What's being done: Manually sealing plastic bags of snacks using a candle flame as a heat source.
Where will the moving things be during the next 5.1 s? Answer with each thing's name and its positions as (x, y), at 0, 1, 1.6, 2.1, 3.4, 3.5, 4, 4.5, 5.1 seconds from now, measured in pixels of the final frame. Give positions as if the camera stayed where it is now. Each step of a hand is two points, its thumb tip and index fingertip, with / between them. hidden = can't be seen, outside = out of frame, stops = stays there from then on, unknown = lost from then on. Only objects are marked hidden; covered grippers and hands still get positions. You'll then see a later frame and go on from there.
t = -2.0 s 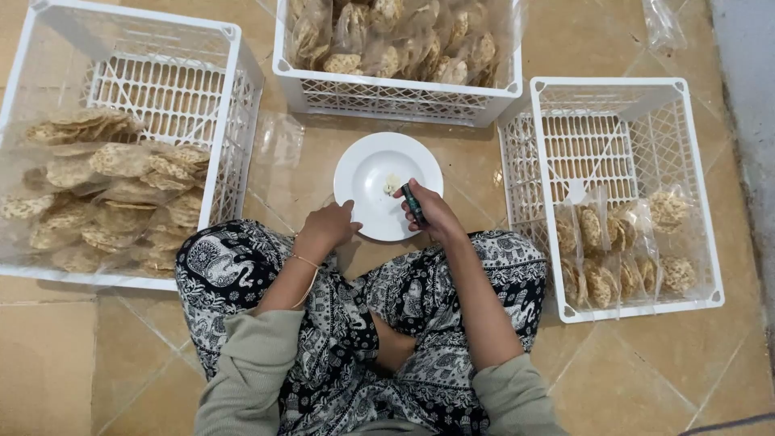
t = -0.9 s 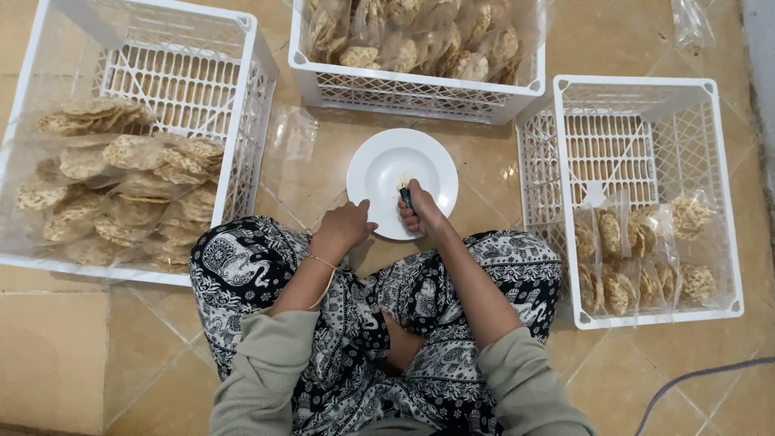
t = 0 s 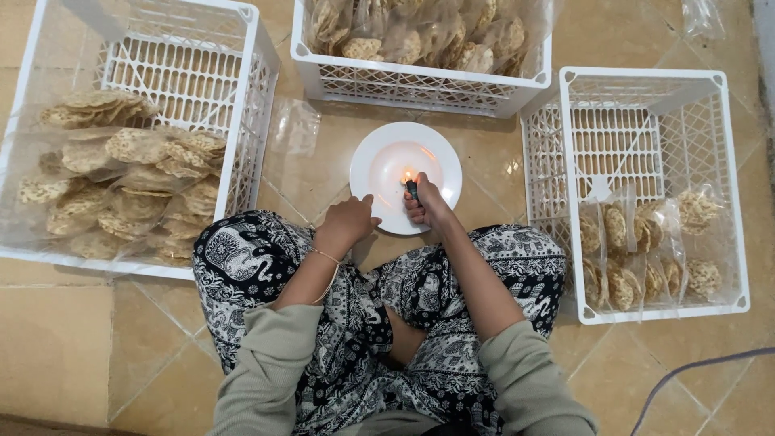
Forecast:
dark green lighter: (412, 189) (411, 190) (412, 191) (420, 189) (475, 185) (476, 185) (477, 182) (478, 206) (478, 206)
left hand: (377, 221)/(369, 202) (377, 220)/(368, 200) (377, 218)/(368, 199) (377, 220)/(369, 201) (377, 218)/(366, 200) (376, 220)/(366, 201) (375, 219)/(366, 198) (373, 221)/(364, 200) (340, 209)/(328, 188)
right hand: (412, 178)/(409, 196) (411, 178)/(409, 196) (411, 182)/(408, 197) (426, 174)/(415, 194) (464, 190)/(480, 185) (466, 190)/(479, 184) (469, 188)/(469, 179) (458, 192)/(466, 174) (382, 201)/(379, 184)

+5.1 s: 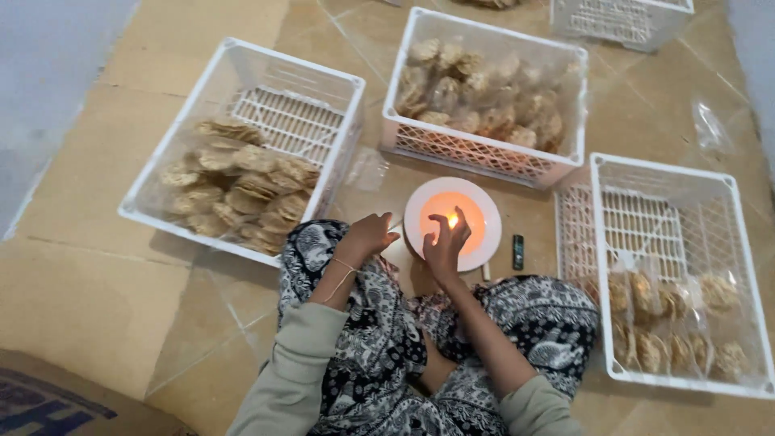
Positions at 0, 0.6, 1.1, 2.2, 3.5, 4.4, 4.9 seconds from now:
clear plastic bag of round crackers: (292, 176) (292, 176) (285, 184) (413, 193) (439, 239) stops
left hand: (399, 233)/(389, 217) (305, 207)/(308, 209) (287, 214)/(294, 213) (417, 194)/(400, 163) (445, 219)/(440, 214) (445, 213)/(438, 225) (441, 212)/(438, 225)
right hand: (432, 235)/(432, 219) (305, 193)/(290, 168) (290, 196)/(290, 190) (426, 179)/(423, 175) (455, 232)/(458, 223) (473, 232)/(469, 225) (479, 226)/(470, 227)

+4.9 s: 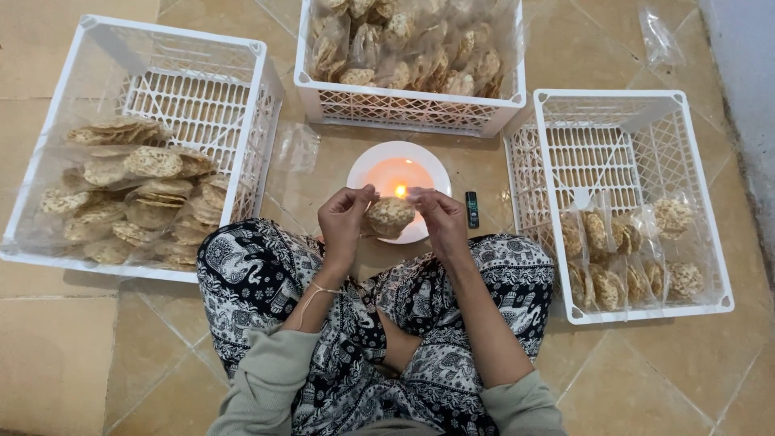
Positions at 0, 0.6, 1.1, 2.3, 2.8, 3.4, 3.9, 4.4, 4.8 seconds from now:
clear plastic bag of round crackers: (389, 217) (398, 229) (388, 234) (384, 237) (385, 238) (387, 240) (389, 245) stops
left hand: (373, 186)/(373, 200) (375, 204)/(371, 207) (366, 199)/(362, 202) (368, 221)/(369, 209) (369, 221)/(371, 215) (380, 227)/(380, 216) (383, 221)/(384, 221) (382, 223)/(380, 229) (374, 222)/(378, 234)
right hand: (422, 192)/(413, 195) (429, 206)/(421, 210) (425, 207)/(414, 206) (406, 225)/(408, 206) (407, 224)/(408, 211) (408, 225)/(409, 221) (400, 228)/(400, 224) (402, 228)/(399, 234) (416, 224)/(407, 217)

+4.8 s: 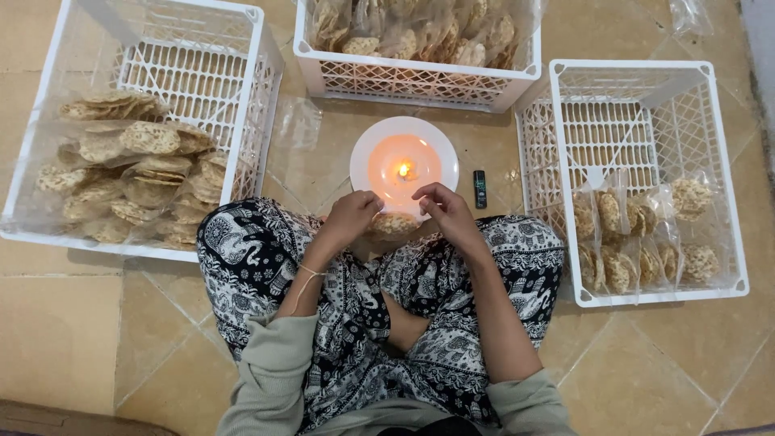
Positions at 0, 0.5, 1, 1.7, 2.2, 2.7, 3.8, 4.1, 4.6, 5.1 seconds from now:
left hand: (379, 199)/(383, 211) (380, 205)/(382, 214) (393, 210)/(389, 217) (383, 201)/(386, 211) (385, 202)/(391, 213) (392, 209)/(391, 220) (393, 214)/(397, 220) (402, 217)/(401, 219) (394, 208)/(391, 215) (395, 209)/(394, 214)
right hand: (422, 201)/(413, 193) (405, 207)/(400, 205) (399, 209)/(397, 216) (418, 213)/(410, 197) (403, 208)/(401, 204) (405, 210)/(404, 215) (410, 206)/(396, 208) (410, 209)/(395, 212) (401, 221)/(400, 212) (406, 217)/(396, 209)

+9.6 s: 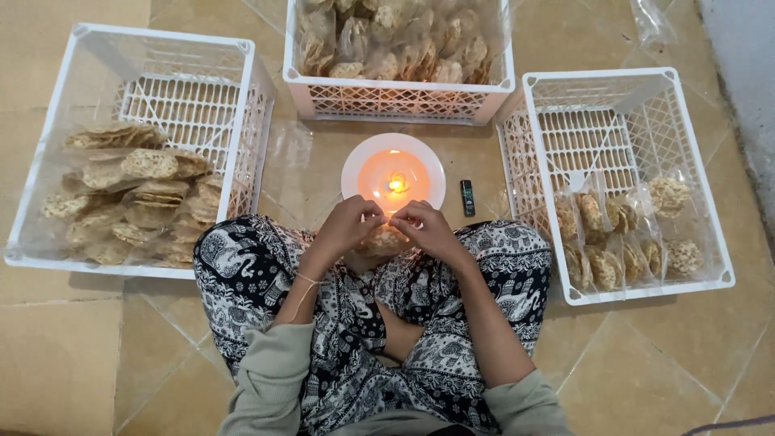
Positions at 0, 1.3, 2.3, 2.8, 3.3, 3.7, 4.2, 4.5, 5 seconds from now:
left hand: (383, 218)/(382, 220) (383, 219)/(383, 225) (383, 217)/(385, 223) (381, 222)/(382, 224) (381, 224)/(373, 225) (377, 227)/(370, 227) (381, 218)/(378, 220) (386, 234)/(382, 228) (386, 232)/(382, 229)
right hand: (392, 223)/(390, 223) (397, 219)/(386, 217) (394, 244)/(392, 227) (393, 248)/(392, 236) (393, 246)/(393, 234) (393, 238)/(395, 232) (389, 232)/(395, 231) stops

